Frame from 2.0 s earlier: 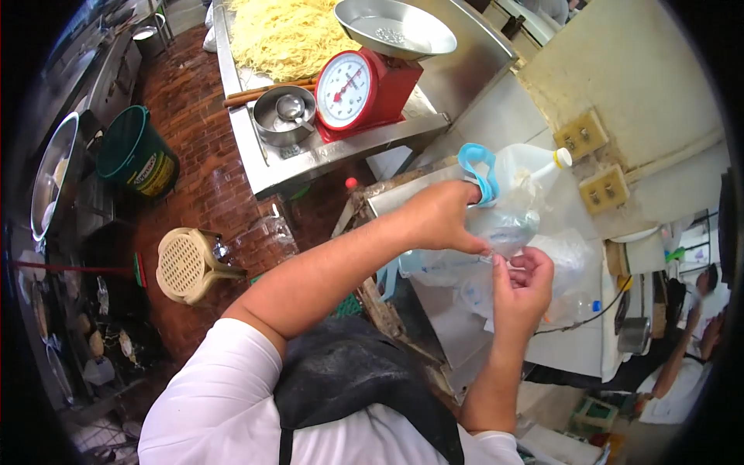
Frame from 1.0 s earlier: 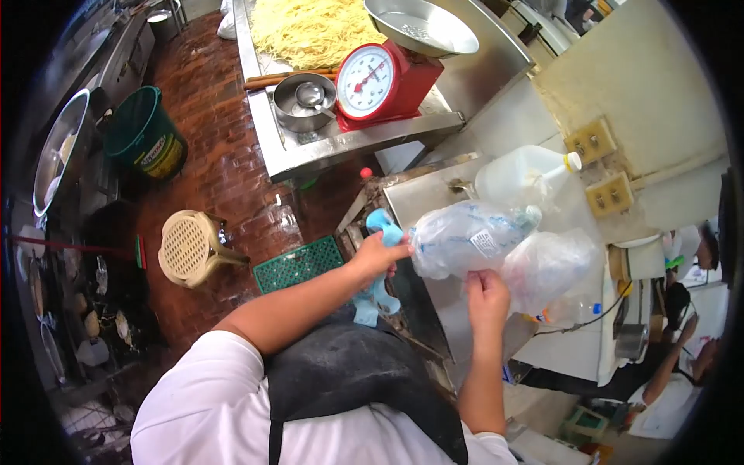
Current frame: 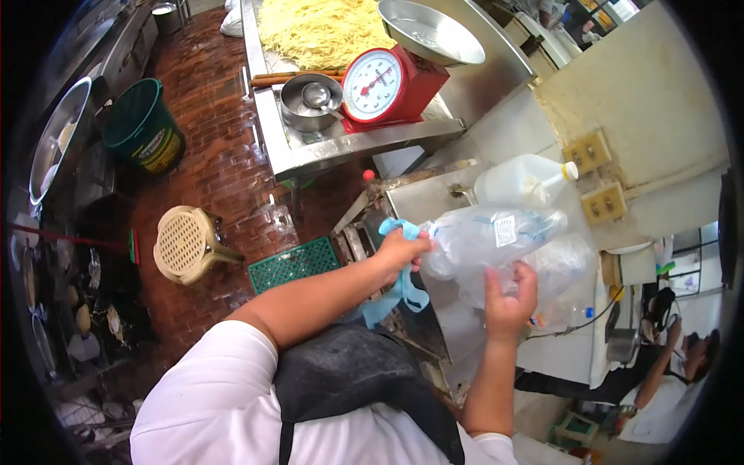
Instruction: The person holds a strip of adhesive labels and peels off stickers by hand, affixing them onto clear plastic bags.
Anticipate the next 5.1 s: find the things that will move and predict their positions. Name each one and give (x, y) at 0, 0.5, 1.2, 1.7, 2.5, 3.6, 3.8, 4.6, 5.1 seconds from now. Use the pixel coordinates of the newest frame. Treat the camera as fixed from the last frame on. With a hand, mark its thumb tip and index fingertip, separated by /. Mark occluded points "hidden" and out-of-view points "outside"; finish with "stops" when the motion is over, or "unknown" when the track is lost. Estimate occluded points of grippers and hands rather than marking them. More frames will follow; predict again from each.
light blue label strip: (401, 262) (406, 253) (506, 319) (534, 309) (523, 321) (470, 331) (466, 334) (450, 331) (421, 320)
clear plastic bag: (494, 242) (522, 246) (628, 287) (580, 334) (596, 284) (541, 276) (548, 281) (540, 277) (540, 277)
left hand: (435, 246)/(426, 239) (436, 246)/(427, 235) (559, 272)/(554, 287) (571, 308)/(570, 295) (554, 281)/(547, 283) (486, 288)/(482, 289) (482, 291)/(479, 291) (475, 322)/(477, 332) (446, 277)/(462, 270)
right hand: (502, 272)/(513, 268) (614, 245)/(604, 228) (690, 304)/(688, 261) (615, 336)/(603, 330) (605, 256)/(593, 249) (589, 275)/(575, 259) (589, 294)/(597, 264) (557, 317)/(573, 307) (472, 310)/(478, 302)

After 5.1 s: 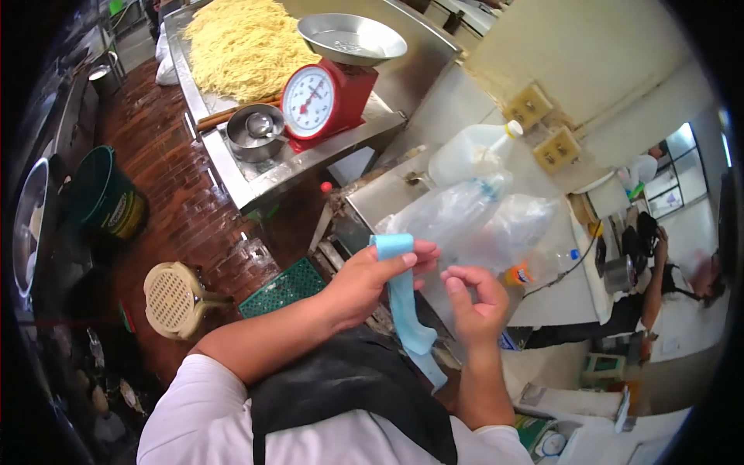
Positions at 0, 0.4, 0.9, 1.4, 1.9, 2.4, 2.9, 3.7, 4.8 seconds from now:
light blue label strip: (403, 302) (405, 290) (392, 306) (380, 301) (375, 296) (368, 284) (389, 299) (361, 270) (357, 301)
small white printed sticker: hidden hidden hidden hidden hidden hidden hidden (349, 214) (367, 251)
left hand: (413, 256)/(428, 247) (403, 225)/(420, 219) (398, 239)/(408, 236) (381, 227)/(394, 221) (376, 221)/(387, 215) (360, 253)/(371, 210) (392, 240)/(391, 223) (362, 227)/(372, 216) (366, 294)/(387, 293)
right hand: (449, 280)/(452, 271) (413, 298)/(422, 274) (525, 463)/(502, 448) outside outside/(440, 461) (373, 273)/(381, 245) (387, 262)/(391, 259) (379, 285)/(382, 277) (389, 276)/(381, 259)

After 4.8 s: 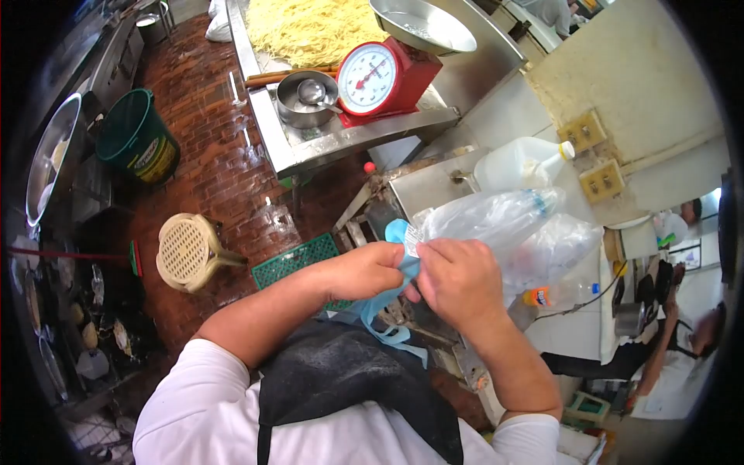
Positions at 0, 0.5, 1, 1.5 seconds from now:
small white printed sticker: (412, 241) (439, 250) (422, 264) (426, 269)
left hand: (400, 285)/(422, 288) (400, 285)/(414, 283) (415, 250)/(414, 258) (418, 266)/(420, 257)
right hand: (429, 271)/(426, 252) (457, 260)/(459, 256) (438, 275)/(441, 265) (434, 287)/(439, 276)

